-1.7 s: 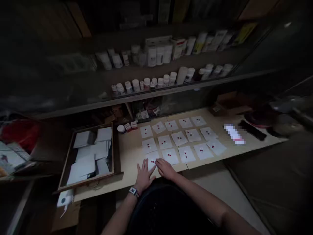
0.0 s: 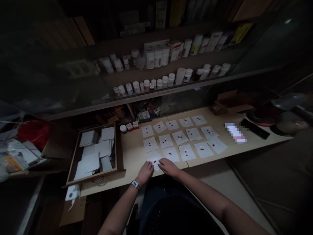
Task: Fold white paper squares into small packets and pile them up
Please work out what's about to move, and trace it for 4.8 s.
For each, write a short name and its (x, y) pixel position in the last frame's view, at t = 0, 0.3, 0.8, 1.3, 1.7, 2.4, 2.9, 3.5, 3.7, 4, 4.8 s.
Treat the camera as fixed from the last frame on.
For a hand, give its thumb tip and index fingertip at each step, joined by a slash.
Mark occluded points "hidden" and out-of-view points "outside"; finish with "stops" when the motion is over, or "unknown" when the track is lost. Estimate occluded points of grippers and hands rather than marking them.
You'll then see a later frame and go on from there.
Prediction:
left hand: (152, 170)/(155, 167) (152, 169)/(154, 169) (152, 168)/(154, 168) (152, 166)/(153, 168) (151, 160)/(153, 163) (151, 162)/(152, 158) (155, 165)/(156, 158) (156, 168)/(156, 159) (156, 168)/(156, 159) (157, 169)/(155, 160) (154, 170)/(155, 163)
right hand: (161, 167)/(159, 167) (160, 167)/(159, 166) (161, 169)/(158, 166) (159, 164)/(159, 165) (158, 159)/(158, 160) (159, 158)/(157, 158) (159, 164)/(157, 160) (162, 168)/(158, 161) (162, 169)/(158, 164) (161, 172)/(158, 168) (160, 167)/(157, 166)

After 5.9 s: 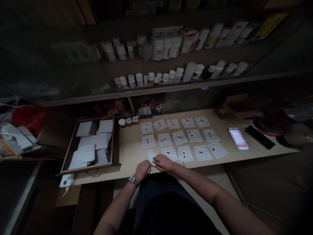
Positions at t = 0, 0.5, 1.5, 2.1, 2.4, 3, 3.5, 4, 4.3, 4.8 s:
left hand: (150, 166)/(151, 167) (148, 160)/(150, 163) (148, 163)/(152, 158) (149, 165)/(153, 160) (150, 162)/(153, 160) (150, 159)/(152, 159) (146, 154)/(146, 152) (145, 155)/(148, 155) (147, 156)/(149, 156) (148, 158)/(150, 159)
right hand: (156, 166)/(153, 163) (153, 161)/(153, 162) (152, 158)/(153, 160) (154, 162)/(151, 161) (155, 163)/(152, 160) (154, 162)/(154, 162) (153, 160)/(149, 157) (153, 159)/(149, 157) (152, 159)/(150, 157) (153, 160)/(152, 159)

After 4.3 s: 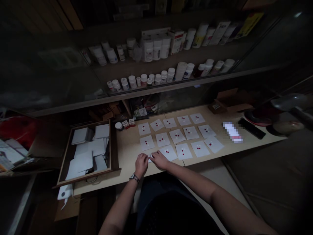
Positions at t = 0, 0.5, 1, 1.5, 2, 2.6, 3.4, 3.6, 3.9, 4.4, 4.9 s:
left hand: (147, 158)/(149, 157) (147, 160)/(150, 160) (149, 162)/(150, 161) (150, 163)/(150, 160) (150, 163)/(151, 161) (148, 161)/(148, 155) (154, 159)/(150, 160) (152, 158)/(151, 158) stops
right hand: (152, 160)/(149, 159) (153, 161)/(152, 160) (153, 162)/(152, 161) (154, 162)/(151, 157) (153, 166)/(150, 159) (155, 163)/(151, 158) (151, 159)/(154, 160) (151, 159)/(156, 160) (152, 159)/(158, 160) (151, 159)/(154, 159) (151, 159)/(154, 160)

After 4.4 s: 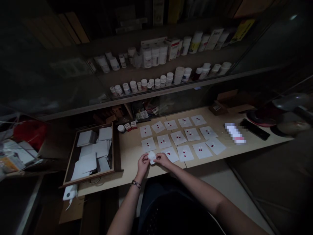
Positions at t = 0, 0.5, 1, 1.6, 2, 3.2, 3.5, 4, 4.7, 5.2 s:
white paper square with red pills: (152, 157) (152, 158) (153, 158) (152, 162) (152, 162) (151, 163) (151, 163) (151, 162) (153, 162) (151, 164)
left hand: (151, 159)/(149, 155) (151, 160)/(150, 161) (152, 159)/(151, 160) (149, 160)/(151, 159) (151, 168)/(153, 163) (150, 165)/(153, 163) (150, 165)/(152, 163) (150, 165)/(152, 162) (150, 168)/(153, 163) (151, 168)/(151, 165)
right hand: (152, 161)/(156, 161) (152, 161)/(156, 161) (151, 160)/(153, 159) (155, 161)/(155, 160) (155, 160)/(154, 159) (153, 163)/(153, 164) (153, 164)/(153, 164) (155, 168)/(151, 162) (157, 171)/(154, 162) (154, 160)/(153, 160)

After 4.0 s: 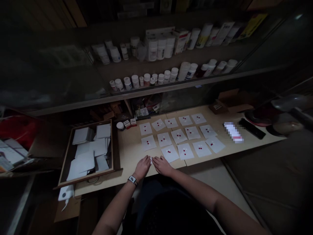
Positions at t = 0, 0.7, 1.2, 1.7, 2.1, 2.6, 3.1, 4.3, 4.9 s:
right hand: (155, 167)/(151, 161) (157, 170)/(154, 161) (154, 158)/(153, 158) (154, 157)/(152, 159) (152, 161)/(152, 161) (154, 157)/(154, 158) (153, 161)/(154, 162) (154, 168)/(152, 163) (155, 165)/(153, 162)

